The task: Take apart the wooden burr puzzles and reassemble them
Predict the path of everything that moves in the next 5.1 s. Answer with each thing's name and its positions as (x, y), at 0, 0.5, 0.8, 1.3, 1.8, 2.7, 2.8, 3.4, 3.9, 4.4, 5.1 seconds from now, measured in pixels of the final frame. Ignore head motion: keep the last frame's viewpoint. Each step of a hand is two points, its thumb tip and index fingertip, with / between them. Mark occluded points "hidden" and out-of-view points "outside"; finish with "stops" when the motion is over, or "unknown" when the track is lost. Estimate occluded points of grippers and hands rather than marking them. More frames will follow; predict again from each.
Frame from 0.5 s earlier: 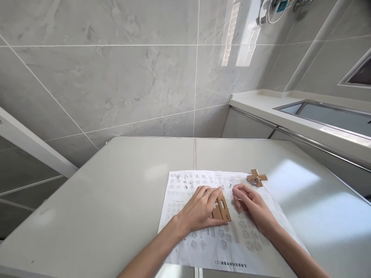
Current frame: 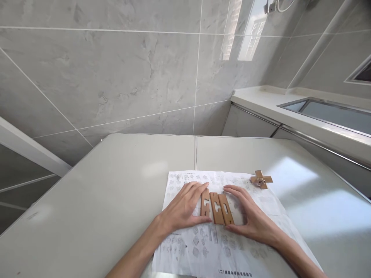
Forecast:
wooden piece with closed slot: (225, 209) (228, 203) (232, 197) (239, 193) (236, 194) (236, 197) (237, 198) (235, 200) (230, 203) stops
wooden piece with C-shaped notch: (205, 204) (201, 194) (205, 188) (223, 200) (223, 199) (224, 203) stops
left hand: (213, 224)/(213, 184) (204, 197)/(200, 198) (204, 192)/(203, 203) (218, 203)/(223, 218) (218, 202)/(223, 218) (220, 206)/(224, 222) stops
right hand: (227, 224)/(224, 189) (228, 216)/(228, 188) (233, 208)/(233, 184) (257, 195)/(235, 186) (252, 207)/(232, 186) (251, 216)/(231, 188) (253, 216)/(231, 189) (252, 220)/(229, 190) (243, 222)/(225, 191) (242, 224)/(224, 193) (242, 226)/(223, 193)

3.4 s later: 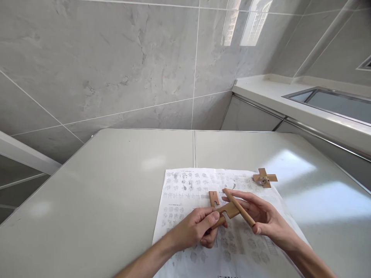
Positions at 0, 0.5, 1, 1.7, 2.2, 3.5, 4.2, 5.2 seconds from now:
wooden piece with closed slot: (239, 208) (234, 211) (233, 213) (232, 213) (232, 214) (207, 188) (207, 186) (214, 193)
wooden piece with C-shaped notch: (225, 212) (227, 210) (227, 212) (227, 213) (227, 213) (207, 193) (206, 192) (213, 198)
wooden piece with cross-shaped notch: (214, 199) (214, 199) (214, 199) (214, 199) (214, 199) (221, 217) (225, 207) (232, 190)
left hand: (222, 213)/(226, 231) (223, 213)/(225, 231) (224, 214)/(223, 231) (224, 215)/(225, 231) (225, 215)/(226, 232) (210, 194)/(215, 202) (209, 193)/(217, 203) (213, 198)/(220, 208)
right hand: (258, 230)/(230, 193) (247, 232)/(226, 193) (247, 234)/(224, 195) (247, 236)/(224, 195) (246, 237)/(224, 197) (226, 226)/(215, 199) (227, 209)/(226, 206) (244, 193)/(234, 194)

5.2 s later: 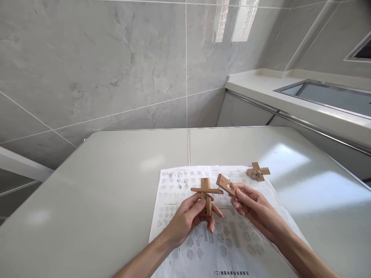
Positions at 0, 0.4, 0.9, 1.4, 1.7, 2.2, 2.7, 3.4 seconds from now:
wooden piece with closed slot: (207, 191) (206, 192) (212, 201) (220, 203) (220, 204) (221, 209) (222, 206) (220, 203)
wooden piece with C-shaped notch: (206, 196) (210, 199) (218, 213) (217, 212) (216, 213) (220, 218) (219, 215) (215, 211)
wooden piece with cross-shaped notch: (228, 186) (226, 195) (223, 204) (216, 203) (215, 204) (213, 209) (213, 204) (210, 199)
left hand: (206, 196)/(214, 206) (210, 200)/(223, 205) (221, 212)/(237, 216) (223, 216)/(232, 220) (223, 218)/(227, 230) (225, 225)/(220, 244) (222, 221)/(223, 238) (212, 207)/(217, 228)
right hand: (237, 189)/(228, 190) (234, 196)/(230, 198) (227, 204)/(225, 205) (226, 202)/(223, 204) (226, 203)/(224, 207) (222, 208)/(222, 210) (225, 207)/(225, 210) (223, 210)/(228, 215)

